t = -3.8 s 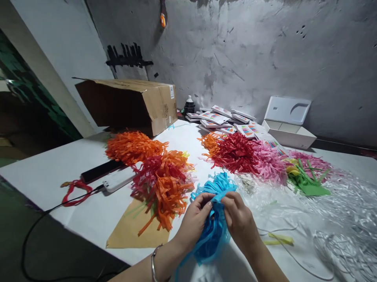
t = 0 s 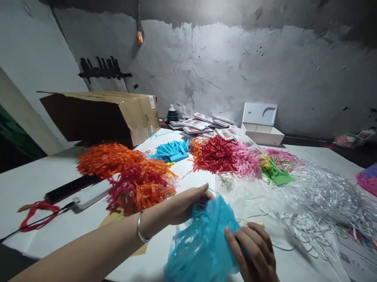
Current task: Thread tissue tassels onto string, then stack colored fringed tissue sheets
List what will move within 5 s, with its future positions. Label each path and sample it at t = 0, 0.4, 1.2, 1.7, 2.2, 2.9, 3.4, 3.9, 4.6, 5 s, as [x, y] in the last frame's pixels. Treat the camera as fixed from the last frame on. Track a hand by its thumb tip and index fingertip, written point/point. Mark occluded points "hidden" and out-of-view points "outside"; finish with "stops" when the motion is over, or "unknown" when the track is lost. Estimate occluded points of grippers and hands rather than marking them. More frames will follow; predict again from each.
blue fringed tissue tassel sheet: [206, 239] [204, 245] [206, 228] [207, 233] [207, 238] [206, 239] [205, 233] [206, 233] [205, 232] [208, 230]
left hand: [213, 187]/[212, 210] [209, 201]/[223, 225] [175, 212]/[179, 201] [195, 254]/[200, 223] [191, 268]/[198, 233] [184, 270]/[193, 233] [193, 260]/[199, 250] [199, 264]/[201, 255] [199, 250]/[200, 254] [198, 226]/[197, 233]
right hand: [239, 242]/[224, 233] [237, 239]/[222, 228] [217, 258]/[207, 242] unknown

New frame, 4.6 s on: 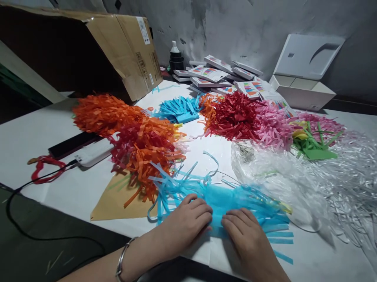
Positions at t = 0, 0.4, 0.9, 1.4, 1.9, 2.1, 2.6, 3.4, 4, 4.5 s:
blue fringed tissue tassel sheet: [218, 205] [221, 200] [219, 198] [219, 201] [219, 203] [220, 204] [219, 205] [216, 208] [219, 213] [221, 213]
left hand: [211, 221]/[212, 224] [210, 194]/[208, 200] [213, 189]/[210, 191] [214, 204]/[216, 206] [208, 201]/[204, 207] [209, 196]/[203, 202] [215, 206]/[213, 211] [209, 201]/[208, 203] [212, 210]/[209, 216] [210, 209]/[210, 213]
right hand: [231, 228]/[219, 225] [232, 199]/[232, 210] [228, 211]/[217, 202] [226, 211]/[218, 205] [233, 205]/[232, 216] [236, 203]/[231, 204] [225, 211]/[219, 216] [230, 217]/[220, 212] [233, 226]/[223, 223] [236, 218]/[232, 227]

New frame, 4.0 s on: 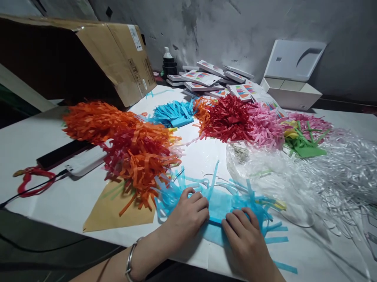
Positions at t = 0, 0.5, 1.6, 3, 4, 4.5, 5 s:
blue fringed tissue tassel sheet: [216, 215] [218, 215] [253, 178] [276, 216] [271, 219] [267, 222] [262, 219]
left hand: [208, 213]/[206, 220] [207, 212]/[207, 216] [199, 211]/[207, 192] [280, 196]/[275, 200] [270, 197]/[268, 199] [267, 201]/[266, 197] [264, 197]/[263, 196]
right hand: [229, 227]/[219, 225] [232, 219]/[228, 228] [310, 183]/[305, 179] [277, 204]/[277, 190] [279, 202]/[270, 194] [273, 200]/[271, 202] [268, 201]/[262, 200]

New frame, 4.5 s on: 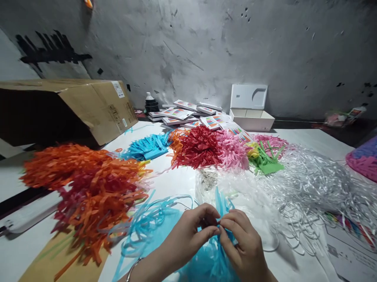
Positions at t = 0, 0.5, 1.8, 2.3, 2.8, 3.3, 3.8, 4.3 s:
blue fringed tissue tassel sheet: [215, 255] [214, 252] [257, 248] [256, 251] [257, 251] [224, 247] [218, 244] [224, 248]
left hand: [218, 230]/[218, 225] [217, 225]/[218, 224] [244, 198]/[244, 194] [246, 198]/[248, 201] [246, 196]/[251, 197] [226, 209]/[226, 209] [210, 210]/[220, 210] [217, 206]/[222, 207]
right hand: [224, 227]/[219, 230] [219, 230]/[211, 230] [254, 214]/[256, 224] [254, 213]/[256, 225] [252, 211]/[258, 223] [227, 212]/[226, 224] [220, 210]/[225, 223] [222, 211]/[225, 224]

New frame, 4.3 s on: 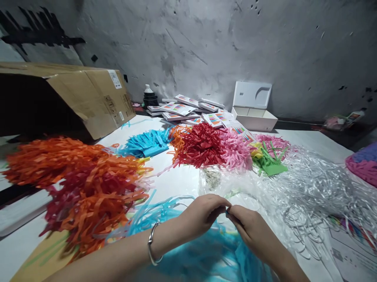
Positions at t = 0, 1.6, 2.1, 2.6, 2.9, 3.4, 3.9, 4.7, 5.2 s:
blue fringed tissue tassel sheet: [231, 252] [223, 220] [128, 162] [132, 163] stops
blue fringed tissue tassel sheet: [183, 259] [183, 259] [183, 259] [190, 238] [194, 249] [193, 257] [198, 251] [198, 248] [194, 254]
left hand: [225, 210]/[231, 211] [195, 200]/[199, 201] [121, 168]/[122, 159] [166, 262]/[168, 268] outside/[181, 273] [128, 269]/[141, 234] [170, 264]/[173, 271] [175, 254]/[183, 244] [168, 253]/[168, 261]
right hand: [229, 215]/[233, 227] [226, 221]/[226, 206] unknown

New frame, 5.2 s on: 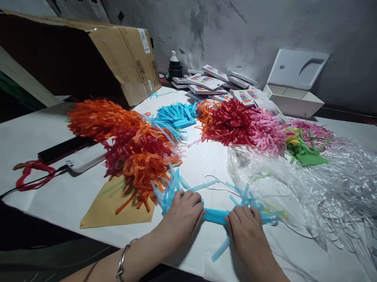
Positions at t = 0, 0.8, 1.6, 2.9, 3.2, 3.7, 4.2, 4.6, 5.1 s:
blue fringed tissue tassel sheet: [216, 215] [212, 219] [213, 218] [216, 223] [224, 252] [273, 255] [311, 235] [321, 231] [306, 252]
left hand: [202, 209]/[201, 215] [207, 220]/[204, 223] [208, 217]/[204, 222] [214, 219]/[217, 223] [242, 243]/[231, 236] [277, 234]/[271, 239] [281, 181]/[284, 185] [305, 192]/[292, 191] [290, 231]/[287, 228]
right hand: [230, 215]/[229, 226] [228, 223]/[220, 231] [222, 222]/[219, 230] [230, 225]/[220, 224] [244, 240]/[235, 236] [275, 237]/[267, 238] [296, 206]/[299, 214] [316, 199]/[307, 208] [294, 235]/[294, 250]

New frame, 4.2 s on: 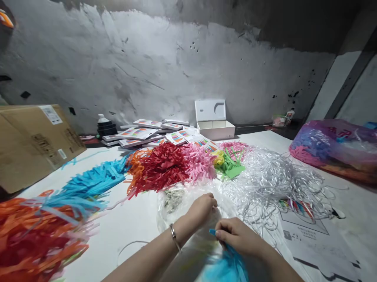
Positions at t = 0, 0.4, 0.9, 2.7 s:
blue fringed tissue tassel sheet: [227, 265] [228, 254] outside hidden
left hand: [214, 208]/[217, 211] [214, 216]/[211, 218] outside/[184, 279] unknown
right hand: [215, 234]/[220, 243] [222, 218]/[224, 231] outside outside/[158, 268]

